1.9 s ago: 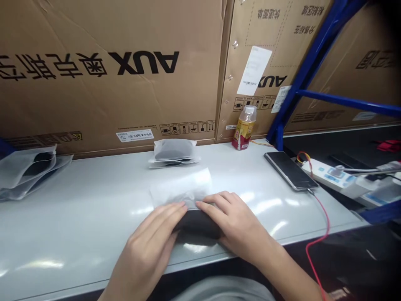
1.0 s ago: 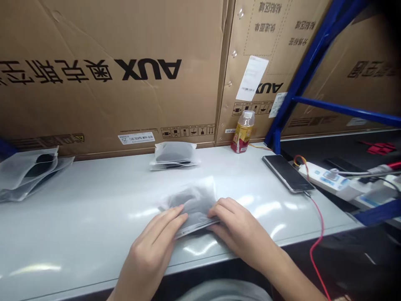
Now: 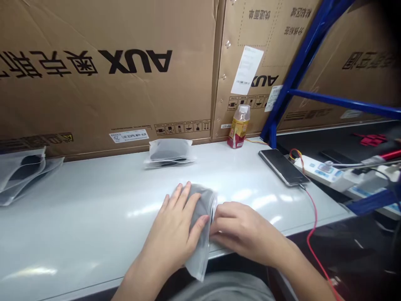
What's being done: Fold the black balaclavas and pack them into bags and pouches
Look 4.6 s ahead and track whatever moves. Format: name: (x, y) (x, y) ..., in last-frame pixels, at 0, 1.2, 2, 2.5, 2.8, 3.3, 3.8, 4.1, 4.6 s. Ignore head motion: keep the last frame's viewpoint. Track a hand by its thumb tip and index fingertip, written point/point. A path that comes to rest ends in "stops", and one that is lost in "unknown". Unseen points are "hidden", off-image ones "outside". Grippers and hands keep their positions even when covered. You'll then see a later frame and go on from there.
black balaclava with white logo: (199, 216) (198, 223) (194, 230) (198, 235) (197, 237) (176, 135) (173, 149) stops
frosted zip pouch: (197, 224) (195, 225) (193, 230) (192, 233) (195, 237) (175, 133) (172, 147) stops
left hand: (203, 216)/(200, 197) (187, 237)/(214, 215) (188, 223)/(188, 197) (192, 239)/(197, 209) (203, 267)/(213, 241) (178, 150)/(186, 136) (198, 208)/(204, 184) (202, 236)/(206, 202) (201, 237)/(203, 203)
right hand: (213, 232)/(213, 234) (220, 203)/(206, 193) (197, 219)/(193, 196) (202, 226)/(196, 200) (230, 200)/(222, 189) (227, 208)/(219, 197) (225, 212)/(217, 197) (213, 228)/(202, 198) (211, 228)/(201, 201)

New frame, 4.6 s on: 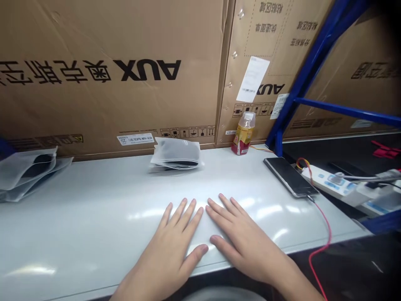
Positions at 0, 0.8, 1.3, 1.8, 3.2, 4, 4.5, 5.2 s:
black balaclava with white logo: (177, 154) (177, 154) (177, 154) (179, 153) (192, 226) (194, 230) (243, 219) (195, 213)
frosted zip pouch: (177, 152) (177, 152) (177, 152) (178, 151) (190, 230) (195, 233) (162, 224) (104, 223)
left hand: (203, 247)/(207, 211) (202, 248)/(206, 212) (202, 250)/(206, 213) (157, 156)/(171, 152) (186, 269)/(212, 258) (205, 289)/(200, 223) (163, 246)/(166, 212) (187, 251)/(182, 231)
right hand: (213, 239)/(204, 209) (214, 239)/(204, 209) (214, 240)/(204, 210) (215, 240)/(206, 209) (238, 211)/(238, 219) (208, 240)/(205, 230) (253, 203)/(248, 201) (203, 229)/(195, 208)

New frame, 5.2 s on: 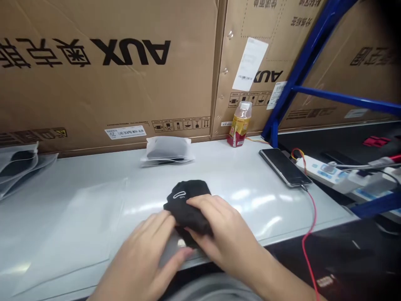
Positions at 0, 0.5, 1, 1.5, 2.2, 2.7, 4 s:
black balaclava with white logo: (189, 207) (192, 204) (197, 222) (201, 224) (206, 221) (197, 253) (197, 253)
black balaclava with white dashes: (168, 148) (168, 148) (168, 148) (168, 148) (168, 148) (169, 148) (178, 214)
frosted zip pouch: (168, 148) (168, 148) (168, 148) (168, 148) (168, 148) (169, 148) (176, 215)
left hand: (181, 246)/(176, 227) (171, 229)/(170, 221) unknown
right hand: (198, 224)/(189, 204) (247, 196)/(246, 177) (265, 224)/(252, 223) (249, 195)/(246, 171) (220, 219)/(218, 191) (222, 219)/(219, 192) (224, 191)/(220, 192)

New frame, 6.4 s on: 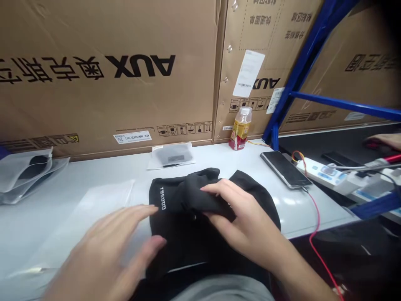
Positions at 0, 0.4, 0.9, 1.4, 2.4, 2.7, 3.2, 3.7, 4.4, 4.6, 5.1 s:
black balaclava with white dashes: (199, 192) (218, 187) (216, 206) (218, 205) (209, 226) (213, 217) (208, 217) (238, 208) stops
frosted zip pouch with label: (172, 156) (172, 156) (172, 156) (172, 156) (172, 156) (172, 156) (172, 156) (178, 154) (195, 172) (197, 212) (195, 239)
plain black balaclava: (173, 154) (173, 154) (173, 154) (173, 154) (173, 154) (173, 154) (173, 154) (178, 154) (184, 178) (191, 213) (191, 233)
left hand: (170, 246)/(169, 213) (171, 224)/(173, 225) (166, 235)/(180, 221) (158, 177)/(155, 182) unknown
right hand: (212, 212)/(200, 199) (247, 190)/(253, 171) (257, 190)/(245, 167) (262, 191)/(262, 168) (283, 222)/(265, 212) (258, 196)/(253, 196) (228, 206)/(223, 186) (236, 202)/(225, 184) (226, 202)/(217, 193) (210, 205)/(210, 220) (214, 185)/(219, 206)

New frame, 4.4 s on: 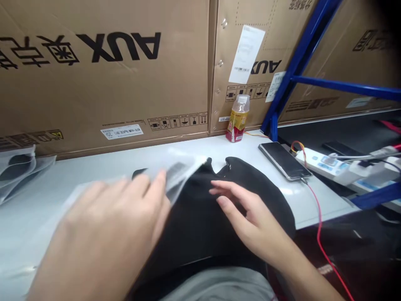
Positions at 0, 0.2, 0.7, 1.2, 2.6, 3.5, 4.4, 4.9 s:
frosted zip pouch with label: (166, 176) (177, 218) (175, 252) (168, 244) (159, 219) (79, 218) (56, 221) (56, 221)
plain black balaclava: (172, 176) (180, 216) (180, 238) (172, 232) (167, 215) (210, 193) (185, 203) (201, 215)
left hand: (166, 200)/(164, 185) (207, 249)/(201, 246) (205, 185)/(199, 198) (184, 166)/(177, 181) (178, 166)/(181, 166) (87, 177)/(88, 173) (159, 228)/(177, 188) unknown
right hand: (219, 200)/(211, 190) (202, 205)/(202, 220) (207, 182)/(212, 204) (196, 214)/(214, 238) (190, 207)/(182, 200) (209, 214)/(205, 189) (218, 203)/(209, 180) (269, 204)/(258, 204)

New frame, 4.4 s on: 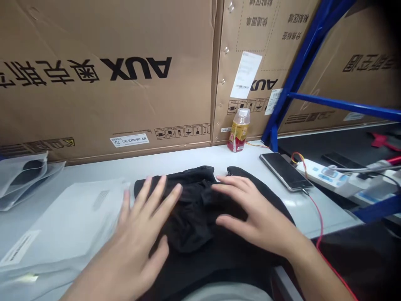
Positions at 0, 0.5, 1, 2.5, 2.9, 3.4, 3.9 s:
plain black balaclava: (191, 209) (205, 222) (206, 224) (219, 224) (204, 228) stops
right hand: (222, 210)/(214, 188) (271, 213)/(261, 213) (249, 216)/(247, 212) (251, 180)/(253, 176) (215, 226)/(218, 191) (213, 225)/(209, 196) (218, 218)/(212, 193)

